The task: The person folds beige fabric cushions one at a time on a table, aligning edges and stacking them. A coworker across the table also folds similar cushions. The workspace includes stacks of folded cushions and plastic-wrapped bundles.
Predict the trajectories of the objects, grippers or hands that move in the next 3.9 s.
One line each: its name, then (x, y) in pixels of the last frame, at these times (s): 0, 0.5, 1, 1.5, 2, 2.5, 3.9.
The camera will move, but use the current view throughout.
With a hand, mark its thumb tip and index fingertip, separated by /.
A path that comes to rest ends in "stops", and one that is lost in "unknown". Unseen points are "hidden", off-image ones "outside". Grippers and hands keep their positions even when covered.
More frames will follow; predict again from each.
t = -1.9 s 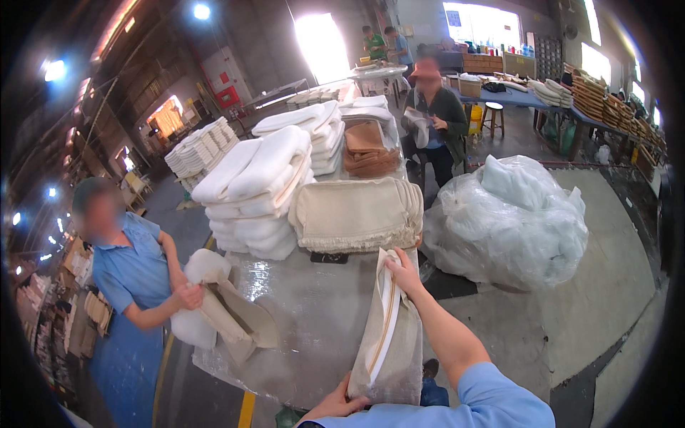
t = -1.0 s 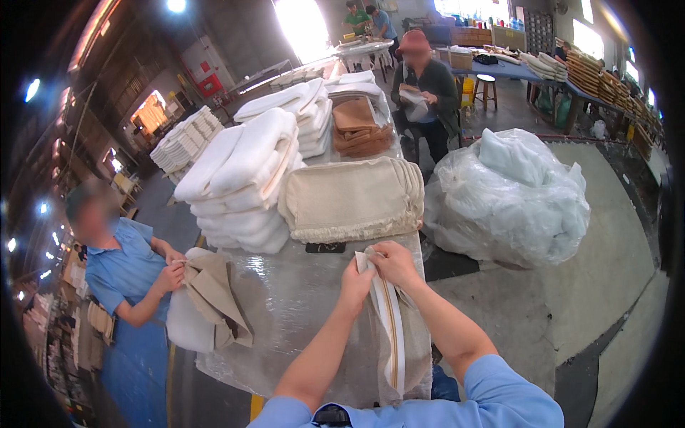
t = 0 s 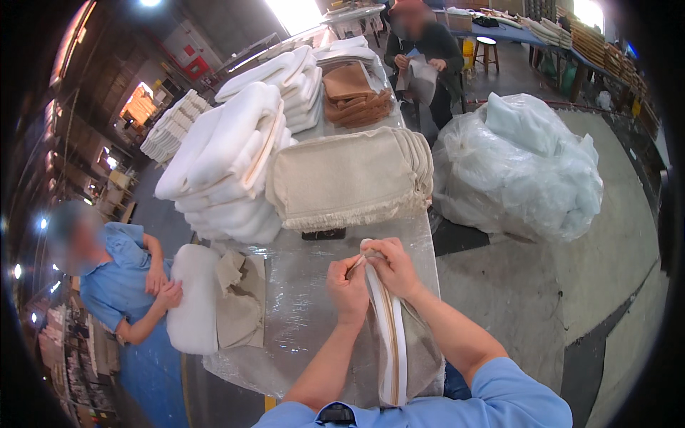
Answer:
beige fabric cushion: (393, 330) (392, 330) (394, 324) (375, 308) (368, 266) (362, 282) (361, 378)
left hand: (361, 260)/(360, 260) (380, 201)/(397, 209) (363, 211)/(381, 210) (348, 254)/(363, 244) (330, 228)/(339, 195) (380, 319)/(339, 266) (338, 339)/(348, 294)
right hand: (370, 258)/(367, 254) (362, 266)/(363, 262) (373, 263)/(370, 261) (374, 236)/(365, 231) (378, 201)/(359, 174) (373, 244)/(379, 202) (391, 356)/(360, 296)

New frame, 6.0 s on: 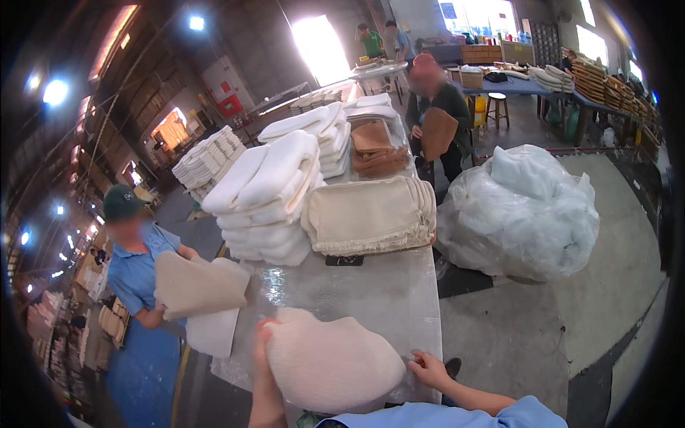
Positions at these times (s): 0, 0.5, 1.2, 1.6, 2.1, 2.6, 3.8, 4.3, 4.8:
beige fabric cushion: (330, 362) (374, 375) (402, 376) (394, 379) (403, 381) (400, 375) (407, 375) (413, 375) (416, 374)
left hand: (269, 327)/(281, 320) (298, 378)/(309, 372) (378, 367)/(375, 364) (369, 349)/(367, 348) (375, 350)/(370, 357) (367, 355)/(359, 359) (348, 387)/(338, 388) (350, 385)/(346, 394) (354, 383)/(351, 389)
right hand: (406, 364)/(413, 351) (445, 322)/(441, 321) (464, 346)/(467, 335) (402, 348)/(401, 338) (400, 340)/(405, 338) (414, 340)/(417, 334) (443, 350)/(465, 342) (444, 347)/(467, 343) (444, 348)/(466, 351)

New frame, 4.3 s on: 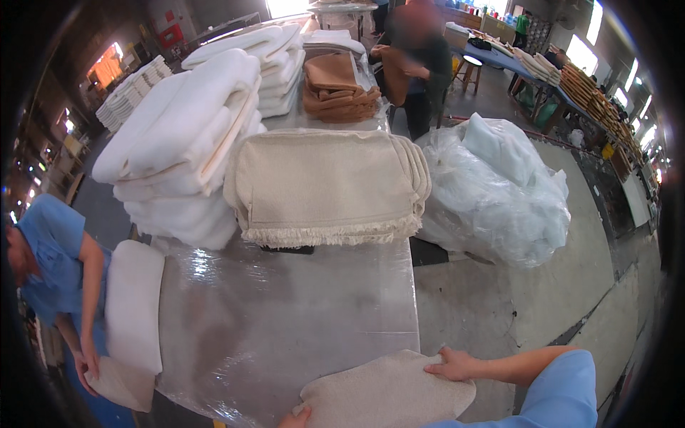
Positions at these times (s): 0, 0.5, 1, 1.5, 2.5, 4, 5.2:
beige fabric cushion: (385, 394) (387, 390) (387, 391) (381, 401) (391, 392) (345, 356) (378, 373)
left hand: (312, 406)/(306, 408) (315, 402)/(310, 401) (310, 397)/(315, 400) (308, 413)/(310, 415) (314, 395)/(311, 401) (261, 407)/(259, 383) outside/(331, 412)
right hand: (423, 368)/(443, 355) (422, 366)/(441, 363) (412, 356)/(417, 354) (436, 379)/(437, 374) (422, 371)/(434, 379) (447, 270)/(413, 280) (430, 256)/(413, 269)

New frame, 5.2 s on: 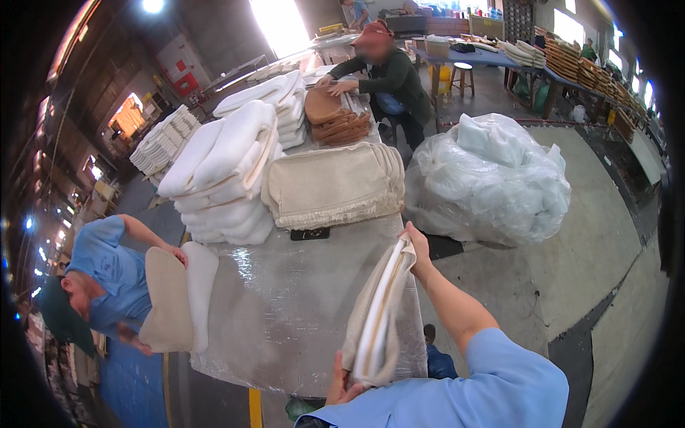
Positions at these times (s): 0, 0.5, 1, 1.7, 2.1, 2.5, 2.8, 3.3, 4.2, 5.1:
beige fabric cushion: (378, 312) (376, 310) (386, 305) (380, 304) (381, 309) (380, 307) (362, 307) (347, 298) (368, 306) (375, 303)
left hand: (358, 380)/(342, 352) (372, 269)/(359, 243) (380, 235)/(381, 232) (371, 242)/(371, 241) (371, 245)/(371, 245) (334, 325)/(335, 322) (346, 388)/(347, 374) (269, 321)/(281, 311) (331, 258)/(340, 249) (367, 280)/(339, 257)
right hand: (410, 220)/(400, 232) (388, 236)/(387, 223) (387, 240)/(387, 242) (380, 224)/(374, 223) (371, 235)/(367, 232) (379, 231)/(376, 230) (364, 224)/(364, 225) (414, 257)/(411, 257) (352, 248)/(350, 233) (349, 225)/(349, 226)

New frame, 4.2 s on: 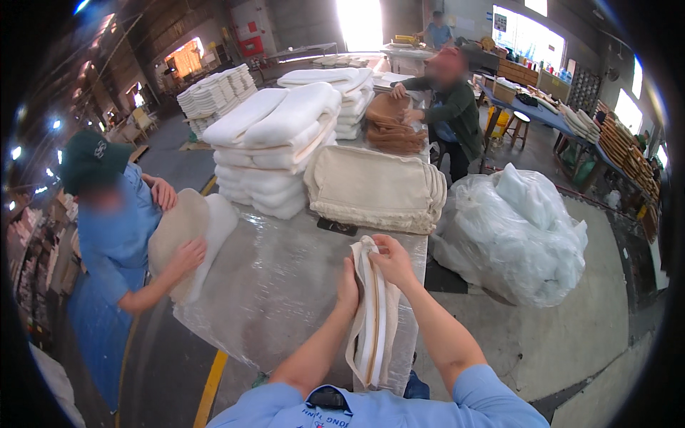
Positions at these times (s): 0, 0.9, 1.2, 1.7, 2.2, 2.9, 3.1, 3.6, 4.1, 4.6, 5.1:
left hand: (354, 257)/(363, 251) (380, 288)/(360, 258) (373, 280)/(358, 256) (352, 283)/(355, 277) (257, 385)/(257, 386) (251, 374)/(241, 373) (293, 308)/(289, 296) (403, 263)/(375, 238) (373, 246)/(367, 238) (372, 247)/(371, 244) (369, 251)/(365, 254)
right hand: (376, 254)/(379, 238) (382, 231)/(381, 232) (377, 252)/(376, 252) (372, 280)/(375, 268) (379, 279)/(381, 261) (382, 284)/(385, 273) (395, 255)/(395, 247) (383, 244)/(379, 239) (374, 239)/(376, 239) (378, 246)/(379, 248) (371, 251)/(370, 245)

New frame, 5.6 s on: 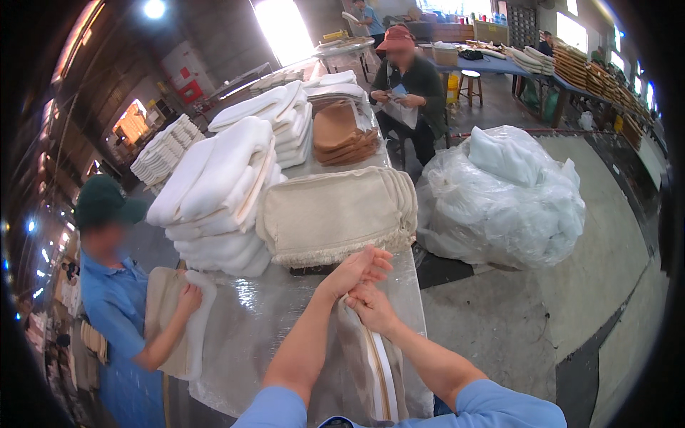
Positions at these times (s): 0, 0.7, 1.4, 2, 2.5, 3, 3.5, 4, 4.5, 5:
beige fabric cushion: (371, 355) (371, 350) (371, 347) (351, 348) (367, 364) (377, 382) (383, 399) (396, 403) stops
left hand: (370, 244)/(387, 255) (345, 272)/(360, 276) (337, 294)/(346, 284) (298, 412)/(307, 397) (296, 405)/(303, 391) (289, 389)/(305, 384) (306, 423)/(317, 419) (372, 385)/(358, 376) (371, 376)/(364, 377) (357, 377)/(352, 382)
right hand: (343, 301)/(344, 298) (352, 307)/(353, 307) (347, 262)/(341, 272) (387, 254)/(381, 262) (432, 277)/(421, 274) (457, 312)/(442, 322) (456, 360)/(447, 358) (423, 361)/(429, 351) (411, 351)/(416, 351) (416, 345)/(420, 350)

